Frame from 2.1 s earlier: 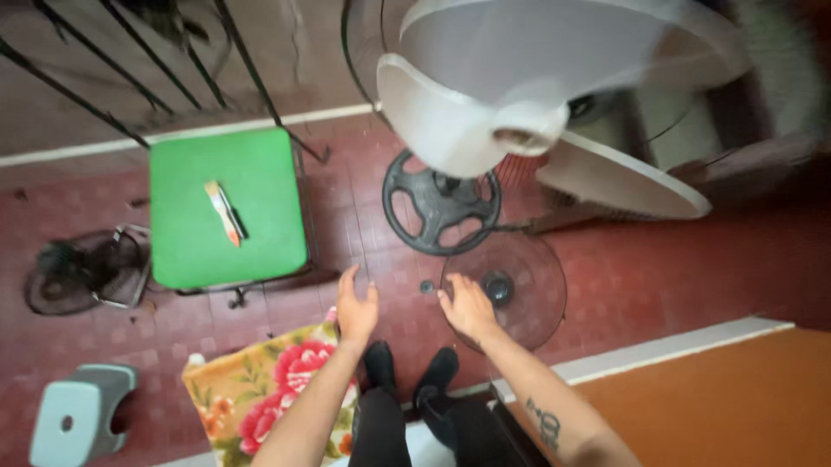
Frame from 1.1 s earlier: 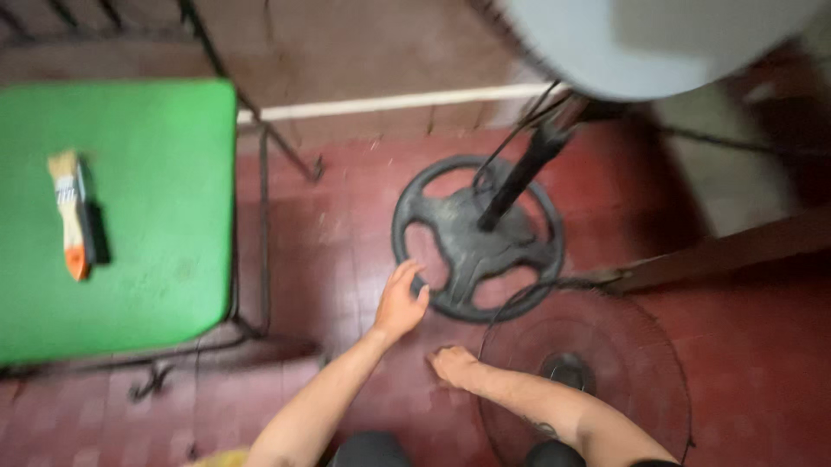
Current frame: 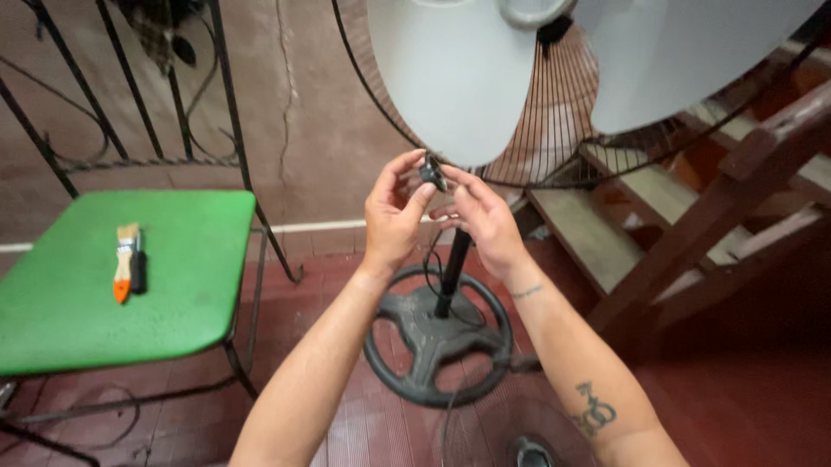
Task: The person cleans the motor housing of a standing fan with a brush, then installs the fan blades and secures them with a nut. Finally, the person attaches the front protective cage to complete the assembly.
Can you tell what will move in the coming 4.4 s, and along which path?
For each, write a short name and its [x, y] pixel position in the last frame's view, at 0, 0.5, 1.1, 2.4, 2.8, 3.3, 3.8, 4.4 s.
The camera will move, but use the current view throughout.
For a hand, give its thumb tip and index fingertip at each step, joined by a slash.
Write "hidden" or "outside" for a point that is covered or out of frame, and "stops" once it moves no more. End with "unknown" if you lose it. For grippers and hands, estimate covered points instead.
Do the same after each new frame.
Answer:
black blade nut: [432, 174] [459, 91] outside outside outside outside outside outside
white three-blade fan propeller: [535, 10] [535, 10] [535, 10] [535, 10] outside outside outside [526, 52]
left hand: [431, 185]/[419, 151] [448, 107]/[441, 73] outside outside outside outside outside outside
right hand: [459, 192]/[444, 171] [461, 112]/[484, 75] outside outside outside outside outside outside

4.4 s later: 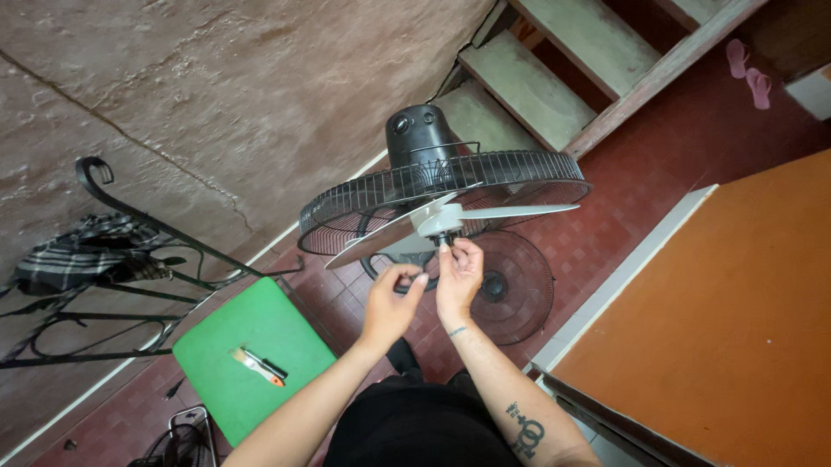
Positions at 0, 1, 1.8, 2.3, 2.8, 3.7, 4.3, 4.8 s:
left hand: [424, 278]/[416, 270] [463, 244]/[455, 244] [456, 242]/[456, 245] [446, 241]/[454, 240] [468, 239]/[441, 241] [443, 238]/[450, 242] [452, 243]/[437, 241] [459, 239]/[439, 238]
right hand: [444, 249]/[456, 242] [548, 233]/[560, 215] [567, 224]/[565, 214] [569, 225]/[567, 217] [570, 226]/[568, 218] stops

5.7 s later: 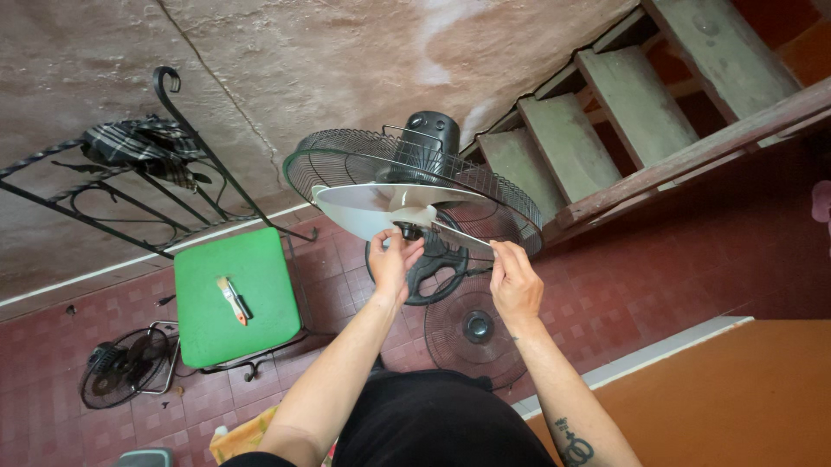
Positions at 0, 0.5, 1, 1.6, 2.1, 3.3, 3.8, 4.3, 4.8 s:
left hand: [397, 229]/[397, 232] [403, 230]/[405, 236] [403, 231]/[405, 236] [284, 81]/[312, 95] [432, 146]/[461, 117] [430, 150]/[456, 120] [430, 150]/[456, 120] [393, 91]/[409, 72] [380, 214]/[408, 184]
right hand: [495, 253]/[493, 242] [419, 267]/[432, 254] [402, 244]/[420, 241] [410, 230]/[429, 233] [403, 231]/[425, 232] [422, 228]/[421, 226] [410, 230]/[425, 227] [413, 233]/[428, 229] [413, 236]/[430, 235]

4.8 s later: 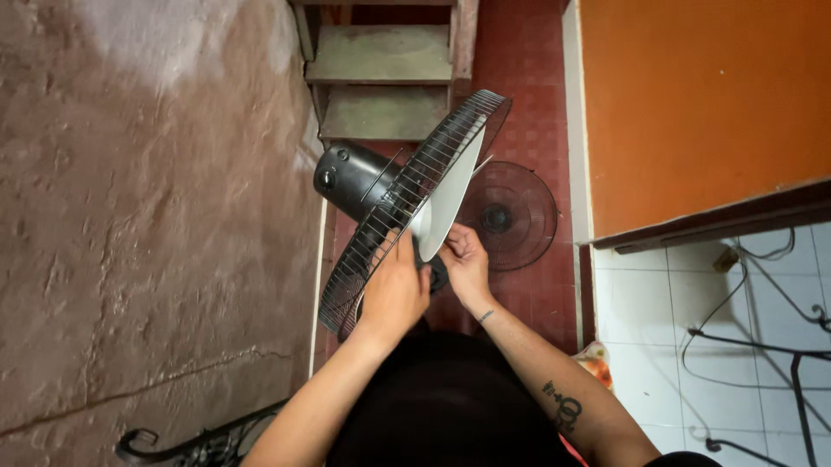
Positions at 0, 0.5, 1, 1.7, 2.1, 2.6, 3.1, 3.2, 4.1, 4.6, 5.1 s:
left hand: [426, 270]/[405, 227] [421, 250]/[410, 216] [424, 247]/[415, 215] [436, 241]/[427, 208] [439, 240]/[426, 207] [442, 240]/[428, 208] [444, 242]/[430, 210] [444, 241]/[428, 210] [441, 243]/[433, 212] [443, 241]/[431, 210] [447, 262]/[407, 228]
right hand: [439, 243]/[444, 225] [440, 245]/[444, 230] [447, 235]/[439, 236] [442, 243]/[445, 228] [443, 238]/[448, 228] [444, 233]/[444, 219] [441, 245]/[449, 228] [442, 246]/[448, 230] [445, 245]/[449, 232] [447, 226]/[442, 231] [452, 225]/[441, 239]

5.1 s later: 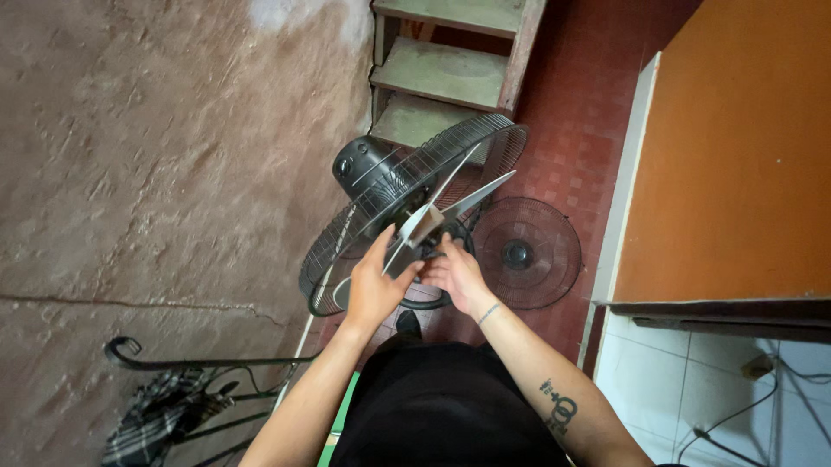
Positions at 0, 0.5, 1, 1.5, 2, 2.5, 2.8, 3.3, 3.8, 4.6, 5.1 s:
black blade nut: [436, 237] [426, 242] stops
white three-blade fan propeller: [422, 224] [413, 242] [410, 233] [405, 236] [416, 231] stops
left hand: [418, 266]/[391, 225] [391, 264]/[370, 255] [370, 284]/[358, 279] [364, 284]/[353, 275] [386, 313]/[361, 310] [437, 254]/[422, 260] [434, 244]/[441, 254] [429, 248]/[428, 253] [428, 256]/[426, 255] [419, 256]/[432, 241] [420, 255]/[437, 242]
right hand: [446, 240]/[434, 251] [440, 238]/[418, 255] [436, 235]/[420, 244] [435, 236]/[417, 253] [446, 240]/[421, 265] [469, 237]/[479, 213] [495, 209]/[500, 167] [496, 196]/[496, 183] stops

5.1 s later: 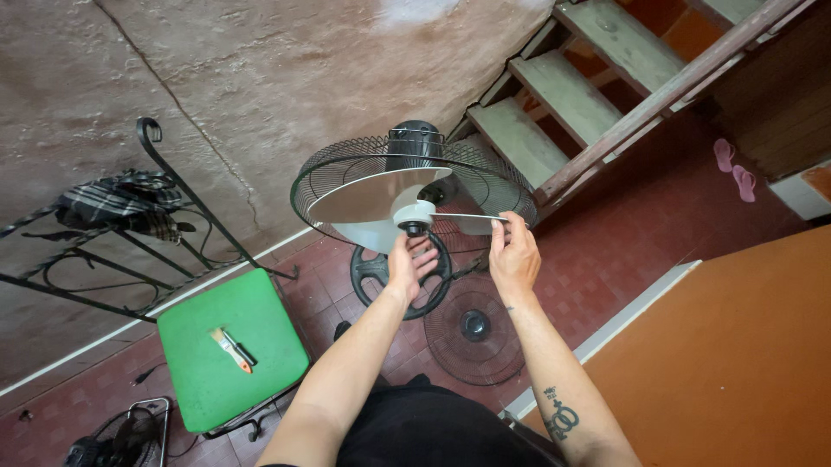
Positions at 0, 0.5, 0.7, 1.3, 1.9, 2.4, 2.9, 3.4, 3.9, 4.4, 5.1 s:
left hand: [406, 231]/[425, 236] [402, 232]/[419, 240] [419, 231]/[411, 236] [408, 232]/[424, 240] [413, 233]/[406, 238] [417, 228]/[414, 235] [422, 230]/[409, 238] [422, 228]/[404, 233] [421, 228]/[409, 234] [407, 226]/[423, 235] [418, 227]/[411, 235]

